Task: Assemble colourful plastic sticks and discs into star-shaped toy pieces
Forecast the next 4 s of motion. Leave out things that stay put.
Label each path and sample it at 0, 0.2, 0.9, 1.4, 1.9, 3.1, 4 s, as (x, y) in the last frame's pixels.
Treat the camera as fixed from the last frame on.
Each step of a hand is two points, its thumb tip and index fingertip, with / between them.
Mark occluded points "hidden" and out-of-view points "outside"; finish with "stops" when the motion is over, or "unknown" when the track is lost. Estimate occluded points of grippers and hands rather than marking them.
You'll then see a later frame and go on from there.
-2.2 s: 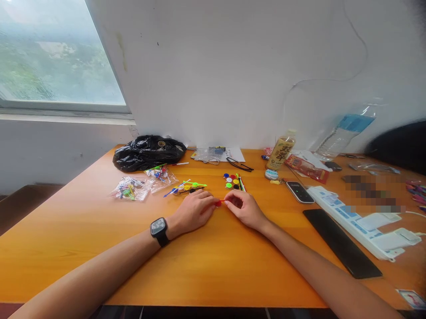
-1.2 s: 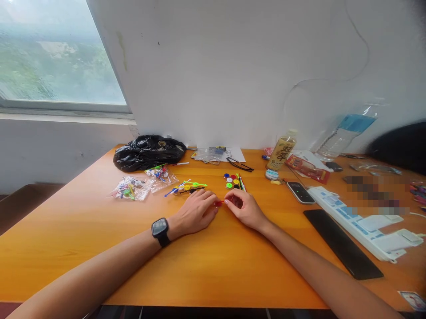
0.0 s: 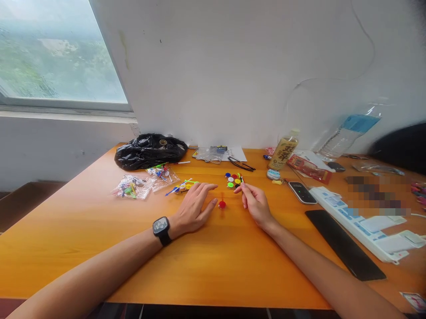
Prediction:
red stick-and-disc toy: (222, 204) (222, 204) (222, 204) (222, 204) (222, 204) (217, 213) (221, 212)
blue stick-and-disc toy: (176, 190) (176, 190) (176, 190) hidden hidden hidden (204, 211)
green stick-and-disc toy: hidden hidden hidden (199, 185) (201, 185) (220, 206) (226, 206)
yellow stick-and-disc toy: (188, 186) (188, 186) (188, 186) hidden hidden (213, 206) (215, 207)
left hand: (215, 200)/(218, 189) (215, 200)/(218, 190) (215, 201)/(218, 191) (201, 190)/(200, 177) (202, 192)/(200, 191) (219, 222)/(224, 195) (217, 215)/(221, 198)
right hand: (242, 183)/(235, 194) (241, 183)/(235, 194) (241, 184)/(236, 195) (241, 185)/(236, 196) (235, 191)/(233, 200) (219, 217)/(212, 204) (219, 218)/(214, 200)

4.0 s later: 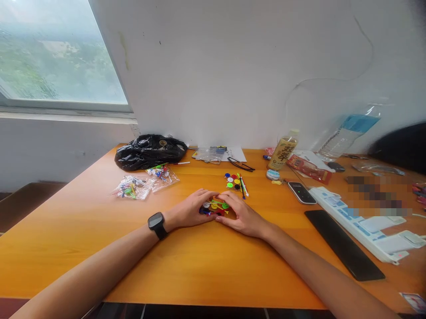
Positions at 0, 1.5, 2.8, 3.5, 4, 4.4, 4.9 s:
red stick-and-disc toy: (220, 212) (230, 214) hidden hidden hidden hidden (241, 230)
white stick-and-disc toy: (207, 205) (213, 209) (217, 215) (213, 212) (211, 210) (215, 210) (221, 211)
blue stick-and-disc toy: (203, 211) (202, 213) (206, 220) (212, 226) (221, 224) (219, 221) (219, 221)
black stick-and-disc toy: hidden hidden hidden (215, 232) (220, 229) (224, 227) (224, 227)
green stick-and-disc toy: (225, 206) (235, 212) (233, 218) hidden hidden (230, 216) (230, 215)
yellow stick-and-disc toy: (214, 206) (218, 211) hidden hidden (229, 230) stops
left hand: (217, 215)/(221, 198) (220, 219)/(218, 206) (226, 228)/(222, 218) (215, 201)/(220, 197) (208, 191)/(216, 196) (207, 186)/(212, 191) (206, 155)/(205, 152)
right hand: (218, 217)/(214, 200) (225, 215)/(222, 212) (225, 224)/(227, 222) (210, 256)/(201, 218) (220, 235)/(212, 225) (230, 243)/(215, 213) (273, 115)/(262, 109)

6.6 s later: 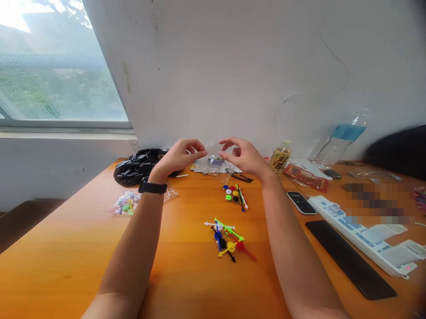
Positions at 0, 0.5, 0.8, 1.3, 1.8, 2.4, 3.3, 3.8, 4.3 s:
clear plastic bag: (213, 160) (219, 170) (219, 168) (214, 171) (215, 170) (215, 178) (213, 155) (215, 155) (212, 164)
left hand: (207, 154)/(204, 156) (204, 163)/(202, 153) (203, 158)/(202, 152) (200, 159)/(198, 156) (202, 161)/(198, 165) (211, 168)/(207, 172) (212, 160)/(210, 157) (213, 164)/(215, 159) (213, 167)/(213, 162)
right hand: (218, 154)/(219, 144) (221, 161)/(223, 162) (225, 158)/(226, 160) (224, 165)/(229, 169) (224, 166)/(229, 169) (223, 170)/(225, 170) (228, 134)/(228, 142) (226, 134)/(226, 140) (216, 156)/(220, 160)

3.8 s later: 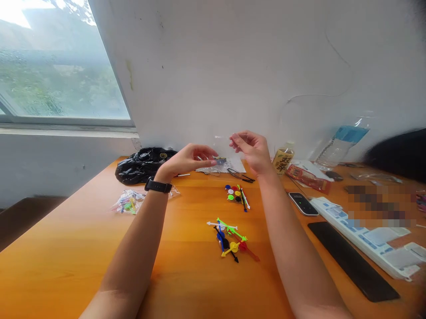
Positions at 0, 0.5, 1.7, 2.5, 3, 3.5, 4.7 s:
clear plastic bag: (224, 154) (220, 164) (219, 175) (216, 178) (208, 157) (206, 145) (189, 152)
left hand: (218, 163)/(219, 159) (217, 166)/(218, 161) (216, 159)/(215, 160) (218, 170)/(218, 165) (199, 135)/(194, 151) (189, 127)/(190, 138) (171, 131)/(193, 136)
right hand: (232, 134)/(231, 139) (222, 156)/(224, 159) (221, 162)/(223, 161) (222, 159)/(222, 161) (222, 158)/(224, 157) (229, 144)/(234, 145) (200, 157)/(190, 155)

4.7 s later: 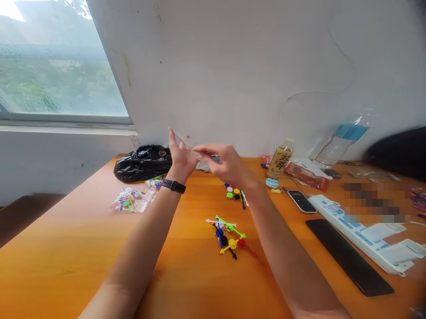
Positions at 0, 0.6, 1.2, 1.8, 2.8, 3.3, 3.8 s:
white stick-and-disc toy: (220, 223) (220, 223) (220, 223) (220, 223) (220, 223) (220, 223) (198, 197)
clear plastic bag: (188, 149) (183, 150) (185, 149) (195, 152) (177, 151) stops
left hand: (170, 128)/(192, 133) (169, 128)/(183, 129) (162, 123)/(180, 123) (184, 124)/(195, 122) (162, 131)/(169, 135) (153, 132)/(171, 133) (153, 138)/(174, 141)
right hand: (199, 154)/(189, 152) (176, 175)/(181, 143) (176, 179)/(177, 141) (174, 188)/(182, 134) (192, 181)/(193, 182) (212, 225)/(203, 221) (206, 191)/(203, 190)

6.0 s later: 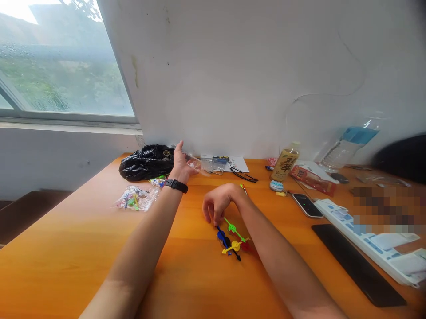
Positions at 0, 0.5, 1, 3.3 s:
blue stick-and-disc toy: (221, 236) (211, 198) (205, 154) (190, 160)
black stick-and-disc toy: (227, 243) (227, 243) (227, 243) (204, 160)
clear plastic bag: (194, 165) (190, 162) (186, 159) (194, 161)
right hand: (219, 231)/(212, 224) (213, 192)/(209, 187) (213, 151)/(213, 151) (207, 159)/(201, 160)

